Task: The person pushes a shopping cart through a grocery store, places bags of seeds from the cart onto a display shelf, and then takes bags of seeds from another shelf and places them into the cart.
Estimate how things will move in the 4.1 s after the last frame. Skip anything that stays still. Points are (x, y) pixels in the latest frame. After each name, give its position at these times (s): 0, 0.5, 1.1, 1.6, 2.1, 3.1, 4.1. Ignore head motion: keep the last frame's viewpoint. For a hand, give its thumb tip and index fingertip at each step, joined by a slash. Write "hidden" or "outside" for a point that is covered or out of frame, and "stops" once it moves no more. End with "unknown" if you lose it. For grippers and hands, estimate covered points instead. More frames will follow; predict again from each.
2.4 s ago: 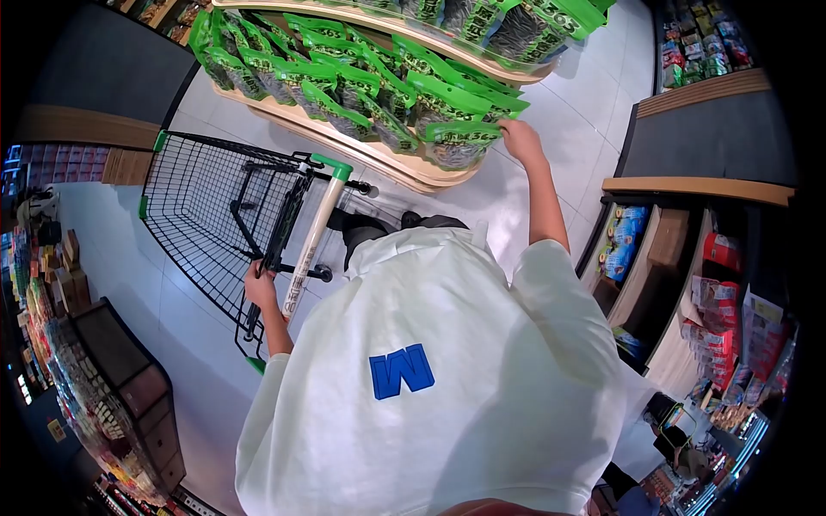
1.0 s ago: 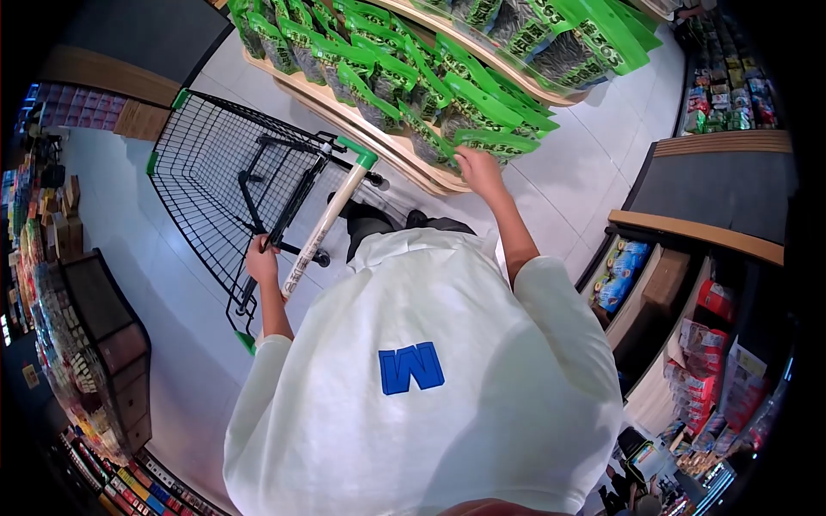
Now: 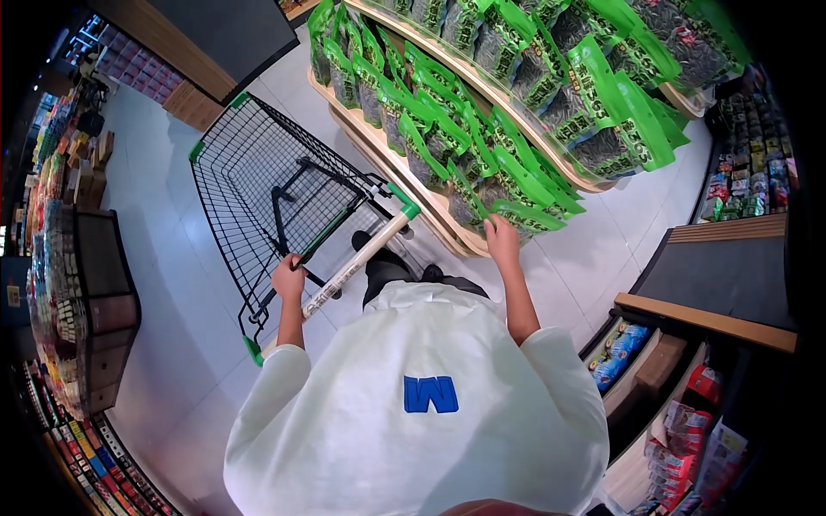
green bag of sunflower seeds: (466, 200) (474, 203) (489, 200) (449, 150) (329, 225) (335, 254) hidden
green bag of sunflower seeds: (525, 221) (525, 221) (525, 221) (525, 221) (525, 221) (525, 221) (470, 197)
left hand: (297, 261)/(300, 259) (295, 262)/(298, 257) (303, 266)/(300, 265) (301, 299)/(313, 280) (323, 222)/(326, 219) (321, 267)/(322, 265) (391, 248)/(390, 215)
right hand: (487, 222)/(489, 217) (488, 219)/(489, 215) (515, 216)/(515, 213) (492, 195)/(489, 186) (354, 254)/(350, 248) (477, 214)/(476, 199) (528, 196)/(525, 187)

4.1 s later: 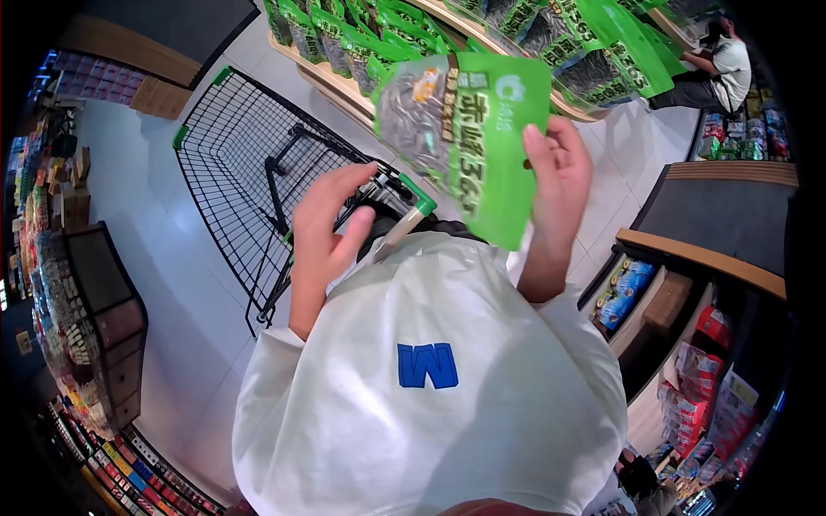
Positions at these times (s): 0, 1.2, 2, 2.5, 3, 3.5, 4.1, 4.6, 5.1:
green bag of sunflower seeds: (458, 135) (320, 197) (304, 199) (298, 203) (291, 207) (315, 194) (300, 198) (305, 193) (305, 193)
green bag of sunflower seeds: hidden (387, 96) (254, 145) (310, 184) (313, 177) (324, 168) stops
green bag of sunflower seeds: (412, 84) (412, 84) (412, 84) (412, 84) (412, 84) (412, 84) (409, 51) (286, 108) (241, 151)
left hand: (374, 204)/(369, 167) (335, 206)/(343, 194) (329, 204)/(331, 203) (280, 181)/(300, 185) (311, 190)/(314, 183) (324, 189)/(329, 191) (320, 178)/(325, 176) (293, 107)/(300, 126) (217, 178)/(212, 190)
right hand: (527, 130)/(521, 120) (403, 108)/(404, 91) (299, 138)/(287, 134) (335, 192)/(330, 191) (336, 182)/(341, 182) (430, 90)/(434, 70) (425, 42)/(430, 44) (297, 167)/(307, 164) (384, 124)/(384, 109)

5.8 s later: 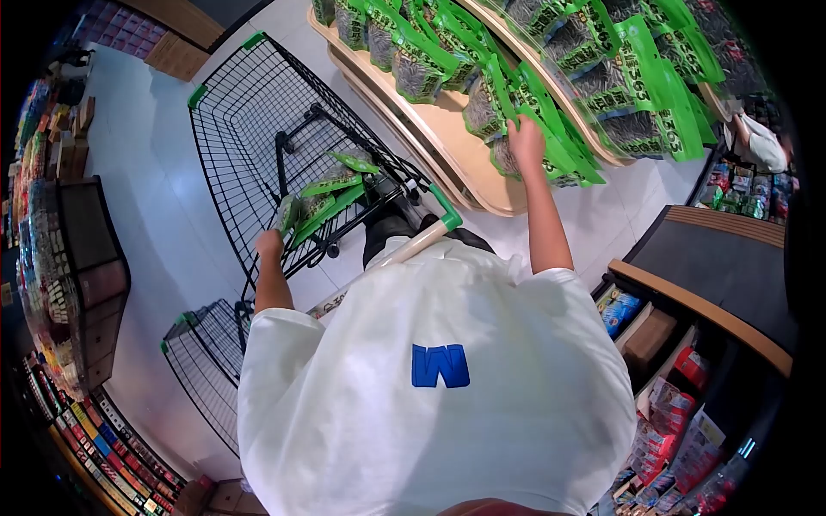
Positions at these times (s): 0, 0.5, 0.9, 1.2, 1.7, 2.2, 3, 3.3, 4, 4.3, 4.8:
green bag of sunflower seeds: (488, 106) (502, 126) (488, 121) (355, 158) (270, 136) (305, 173) (314, 194) (314, 194) hidden hidden hidden
green bag of sunflower seeds: (511, 157) (511, 157) (511, 157) (511, 157) (511, 157) (511, 157) (535, 146) (491, 143) (315, 172) (277, 143) (339, 147)
left hand: (277, 239)/(277, 239) (281, 244)/(279, 246) (330, 172)/(344, 168) (351, 173)/(341, 177) (233, 163)/(235, 175) (302, 192)/(303, 187) (368, 149)/(378, 149) (471, 206)/(451, 143) (261, 166)/(259, 167) (254, 128)/(251, 129) (336, 161)/(337, 160)
right hand: (510, 121)/(519, 117) (527, 115)/(527, 120) (535, 136)/(516, 136) (350, 228)/(357, 224) (383, 195)/(381, 180) (537, 166)/(548, 150) (558, 135)/(555, 135) (499, 159)/(494, 143) (369, 224)/(364, 208) (487, 164)/(487, 158) (576, 181)/(597, 166)

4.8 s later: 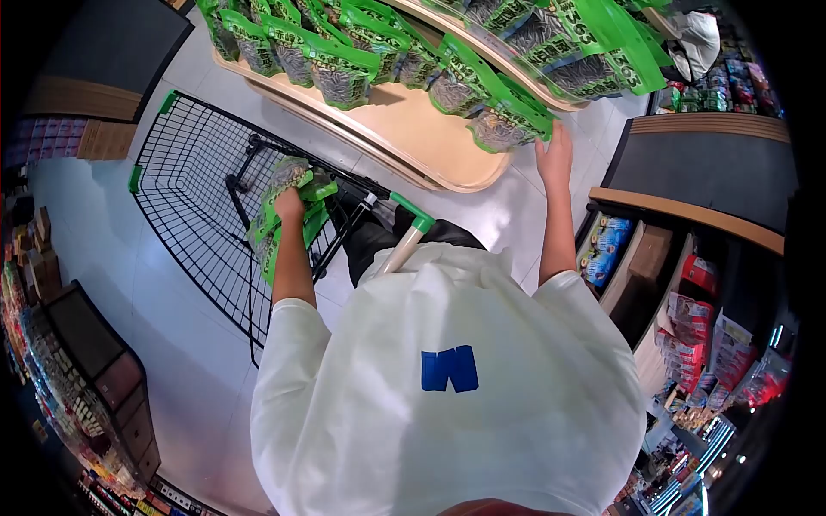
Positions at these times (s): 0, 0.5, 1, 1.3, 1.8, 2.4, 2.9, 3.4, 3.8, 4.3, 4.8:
green bag of sunflower seeds: (506, 128) (502, 129) (481, 147) (372, 191) (198, 228) (260, 244) (241, 241) (241, 241) hidden hidden hidden
green bag of sunflower seeds: (460, 85) (460, 85) (460, 85) (460, 85) (460, 85) (456, 86) (465, 117) (384, 194) (236, 213) (270, 216) (235, 243)
green bag of sunflower seeds: hidden hidden hidden (525, 112) (525, 112) (525, 112) (525, 112) (525, 112) (525, 112) (518, 111) (488, 145)
left hand: (292, 194)/(292, 192) (300, 196)/(294, 188) (376, 228)/(363, 187) (355, 245)/(349, 208) (186, 257)/(178, 245) (272, 273)/(269, 270) (277, 211)/(278, 207) (324, 201)/(324, 198) (169, 245)/(170, 235) (252, 232)/(252, 231) (284, 239)/(278, 238)
right hand: (538, 140)/(555, 120) (531, 132)/(535, 124) (514, 124)/(516, 126) (385, 206)/(383, 198) (468, 127)/(478, 104) (484, 93)/(492, 93) (468, 95)/(469, 103) (370, 257)/(375, 248) (473, 148)/(478, 136) (547, 127)/(555, 121) (510, 144)/(513, 146)

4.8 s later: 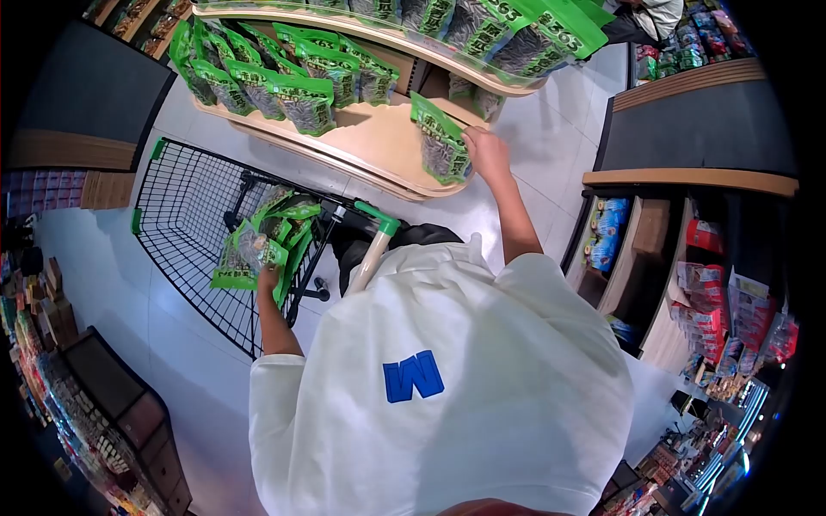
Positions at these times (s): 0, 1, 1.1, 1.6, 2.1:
green bag of sunflower seeds: (441, 142) (266, 226) (245, 228) (259, 228) (246, 249)
left hand: (278, 264)/(274, 264) (243, 246)/(238, 239) (224, 246)/(218, 238) (275, 254)/(276, 240) (271, 226)/(273, 223)
right hand: (464, 137)/(469, 138) (324, 267)/(315, 258) (327, 231)/(323, 226) (323, 103)/(326, 77) (300, 113)/(308, 111)

